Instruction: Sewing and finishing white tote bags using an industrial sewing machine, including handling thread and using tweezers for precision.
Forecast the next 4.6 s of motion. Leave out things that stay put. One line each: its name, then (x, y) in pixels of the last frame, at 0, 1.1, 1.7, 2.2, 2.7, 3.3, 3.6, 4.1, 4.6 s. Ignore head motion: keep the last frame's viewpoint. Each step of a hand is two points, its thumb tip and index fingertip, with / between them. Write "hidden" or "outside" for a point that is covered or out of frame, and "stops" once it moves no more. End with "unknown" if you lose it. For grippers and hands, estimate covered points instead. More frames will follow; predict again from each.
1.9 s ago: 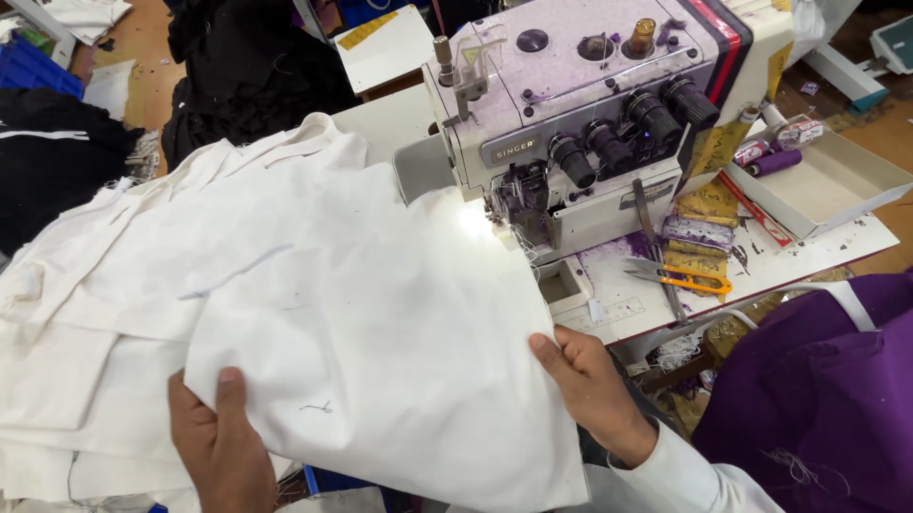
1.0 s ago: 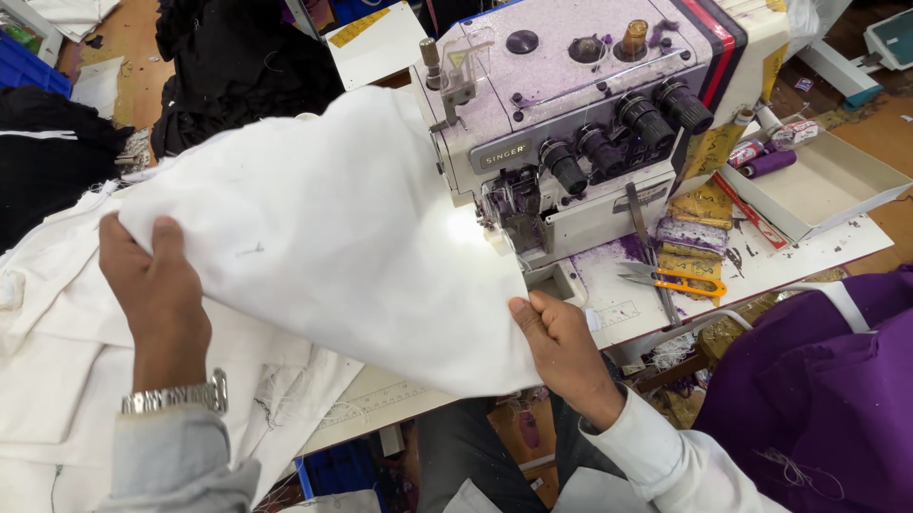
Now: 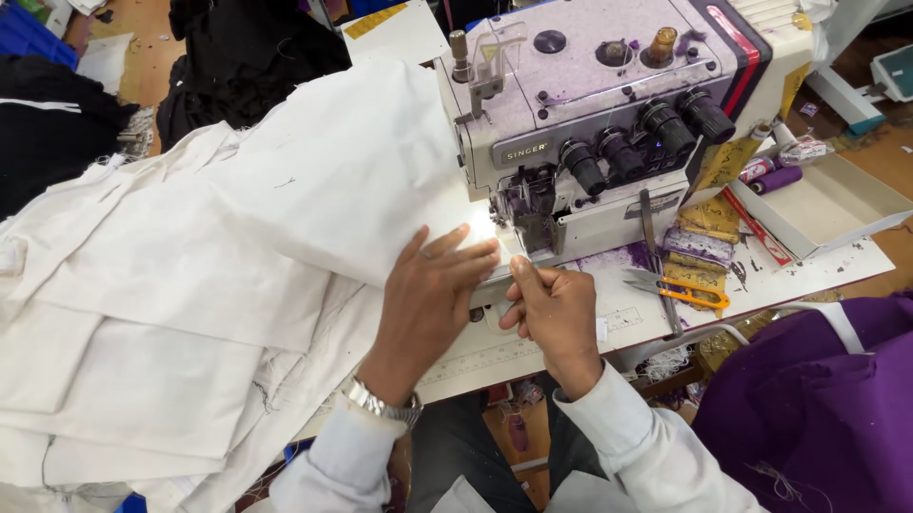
white zippered tote bag: (357, 178) (339, 228) (335, 216) (346, 213) (376, 267) (227, 364) (269, 374) (307, 339) (422, 359)
left hand: (477, 272)/(496, 256) (500, 316)/(509, 290) (452, 275)/(437, 270) (456, 285)/(443, 267) (380, 182)/(381, 191) outside (153, 430)/(157, 388) (280, 192)/(278, 203) (436, 232)/(431, 232)
right hand: (515, 261)/(508, 297) (510, 272)/(492, 294) (529, 284)/(518, 291) (538, 291)/(538, 251) (472, 384)/(467, 372) (393, 476)/(378, 465) outside/(416, 509) (420, 410)/(421, 377) (489, 317)/(464, 320)

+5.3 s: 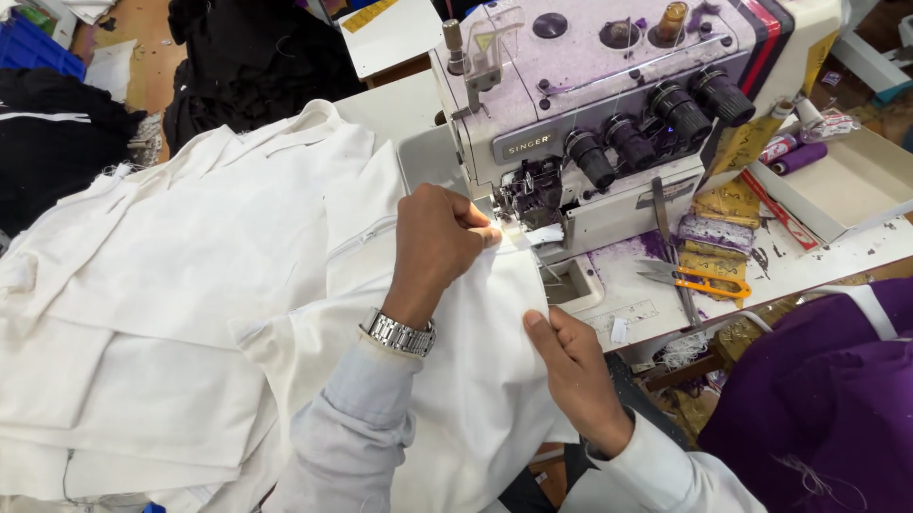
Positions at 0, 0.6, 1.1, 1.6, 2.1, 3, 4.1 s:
white zippered tote bag: (456, 363) (463, 357) (465, 343) (460, 334) (449, 338) (443, 346) (446, 339)
left hand: (495, 234)/(483, 225) (493, 215)/(476, 211) (472, 190)/(464, 187) (454, 166)/(454, 161) (440, 159)/(433, 154) (468, 188)/(470, 174) (473, 182)/(441, 184)
right hand: (531, 319)/(524, 349) (533, 316)/(545, 353) (532, 295)/(546, 330) (527, 280)/(544, 316) (523, 290)/(527, 317) (526, 290)/(527, 318) (533, 286)/(532, 313)

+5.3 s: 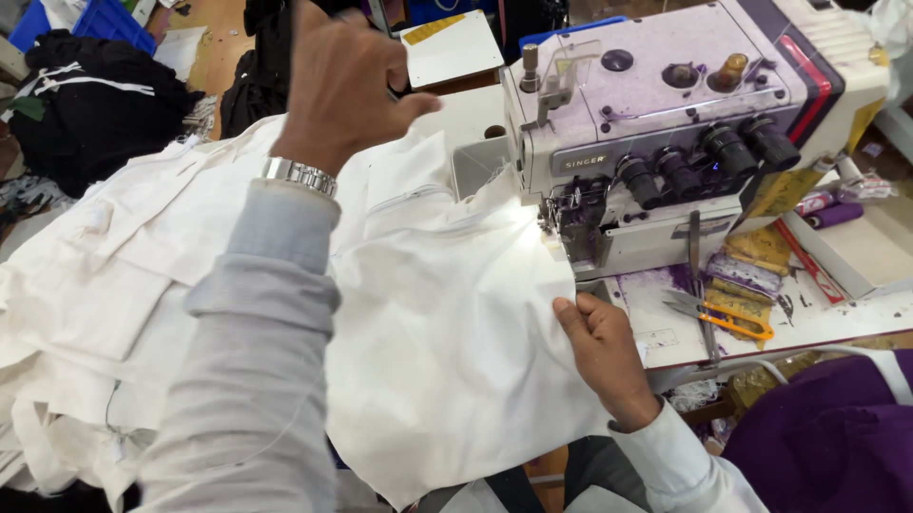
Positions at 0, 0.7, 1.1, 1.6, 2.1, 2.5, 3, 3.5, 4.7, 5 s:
white zippered tote bag: (449, 342) (446, 332) (414, 303) (416, 283) (415, 237) (416, 215) (408, 209) (393, 205) (405, 273) (401, 300)
left hand: (437, 104)/(395, 81) (370, 354)/(286, 343) (273, 304)/(273, 299) (284, 265)/(274, 264) (278, 183)/(263, 182) (297, 137)/(276, 134) (524, 313)/(541, 285) (491, 254)/(521, 237) (530, 322)/(515, 261) (340, 280)/(291, 264)
right hand: (560, 301)/(563, 328) (554, 309)/(555, 340) (553, 326)/(538, 342) (556, 310)/(565, 347) (559, 299)/(573, 336) (562, 288)/(569, 322) (559, 289)/(542, 313) (559, 281)/(542, 311) (609, 276)/(566, 274) (560, 387)/(547, 358)

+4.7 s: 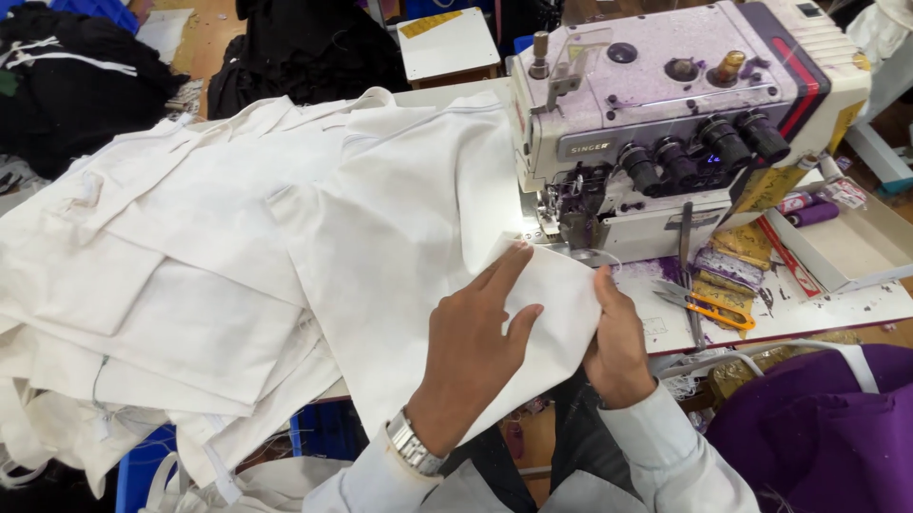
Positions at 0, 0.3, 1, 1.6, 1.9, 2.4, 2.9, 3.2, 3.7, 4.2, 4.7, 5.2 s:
white zippered tote bag: (421, 249) (411, 280) (422, 298) outside outside outside outside outside outside hidden hidden hidden
white zippered tote bag: (214, 207) (214, 207) (214, 207) (214, 207) (214, 207) (214, 207) (274, 204) (255, 215) (288, 408) (320, 405) (302, 393) (378, 371)
left hand: (532, 308)/(520, 249) (341, 266)/(292, 248) (332, 220)/(297, 226) outside outside (238, 404)/(226, 392) (323, 302)/(334, 274) (203, 306)/(237, 277) (231, 495)/(248, 450) (340, 289)/(353, 271) (222, 293)/(231, 280) (304, 214)/(304, 199)
right hand: (605, 271)/(563, 269) (556, 376)/(542, 349) (518, 338)/(503, 322) (401, 417)/(390, 368) outside (399, 442)/(389, 420) (461, 377)/(450, 369) (429, 344)/(414, 347) (431, 426)/(431, 384) (426, 448)/(424, 411) (424, 458)/(411, 420) (498, 419)/(487, 396)

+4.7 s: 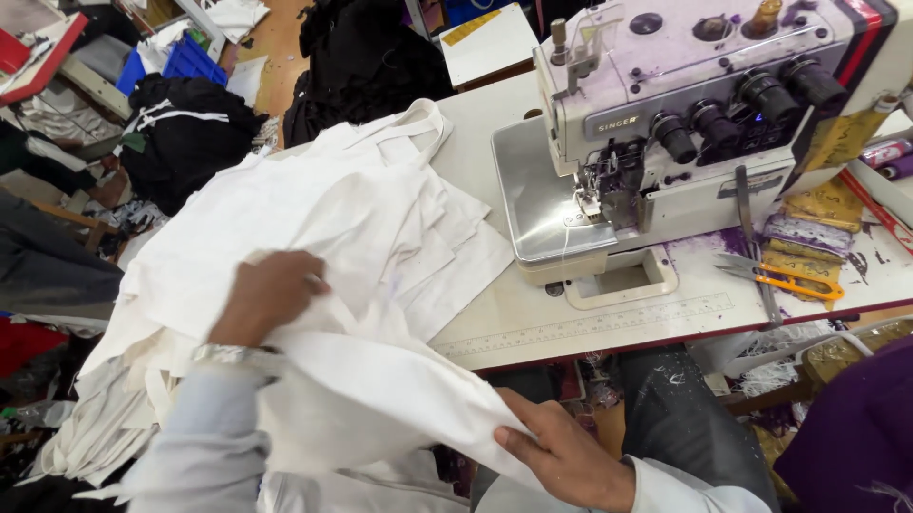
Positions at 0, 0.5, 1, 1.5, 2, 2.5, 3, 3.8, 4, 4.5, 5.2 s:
white zippered tote bag: (378, 370) (442, 347) (465, 326) (506, 319) (553, 313) (585, 305) (582, 300) (597, 286) (589, 288) (547, 277) (486, 270)
left hand: (305, 287)/(312, 275) (367, 208)/(366, 194) (484, 216)/(475, 204) (470, 235)/(486, 216) (588, 233)/(600, 223) (585, 223)/(595, 211) (588, 218)/(595, 203) (581, 196)/(585, 180) (561, 188)/(569, 182) (554, 157)/(559, 150) (568, 188)/(564, 178)
right hand: (496, 432)/(481, 396) (571, 397)/(558, 374) (557, 355)/(570, 321) (537, 333)/(513, 325) (612, 332)/(592, 326) (625, 309)/(597, 310) (628, 305)/(601, 310) (625, 285)/(634, 317) (620, 279)/(633, 312) (606, 262)/(607, 292) (591, 282)/(575, 284)

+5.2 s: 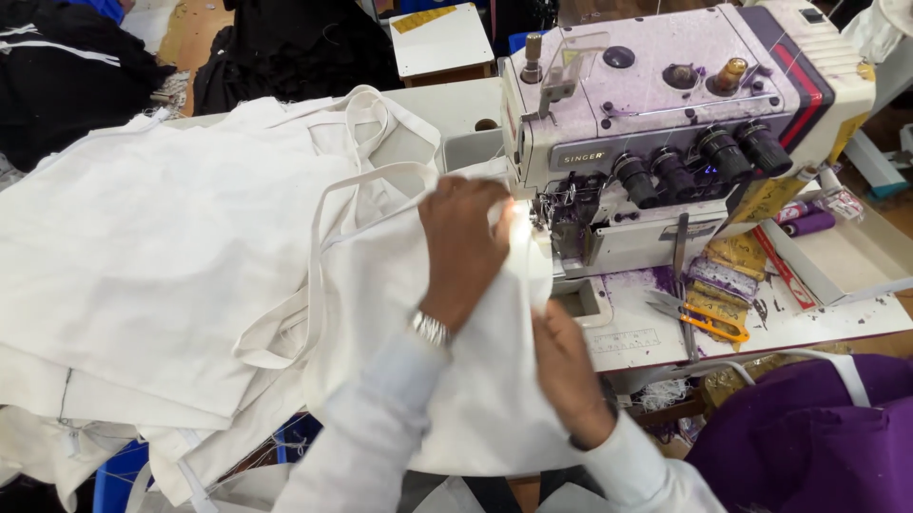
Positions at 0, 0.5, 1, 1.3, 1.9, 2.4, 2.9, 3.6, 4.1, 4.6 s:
white zippered tote bag: (421, 306) (401, 304) (396, 367) (424, 388) (439, 355) (394, 413) (375, 425) (360, 329) (385, 335) (385, 335)
white thread chain: hidden hidden hidden hidden hidden hidden hidden hidden (498, 234) (518, 216)
left hand: (514, 213)/(511, 201) (489, 218)/(499, 201) (469, 264)/(468, 251) (478, 266)/(460, 266) (453, 224)/(455, 210) (423, 267)/(410, 289) (365, 317)/(365, 319) (321, 142)/(313, 143) (480, 66)/(475, 59) (493, 48)/(488, 63)
right hand: (529, 312)/(512, 312) (477, 308)/(456, 296) (503, 321)/(488, 315) (511, 319)/(495, 311) (525, 257)/(511, 232) (439, 251)/(467, 274) (414, 246)/(422, 255) (484, 336)/(479, 315) (538, 331)/(540, 323) (521, 238)/(527, 226)

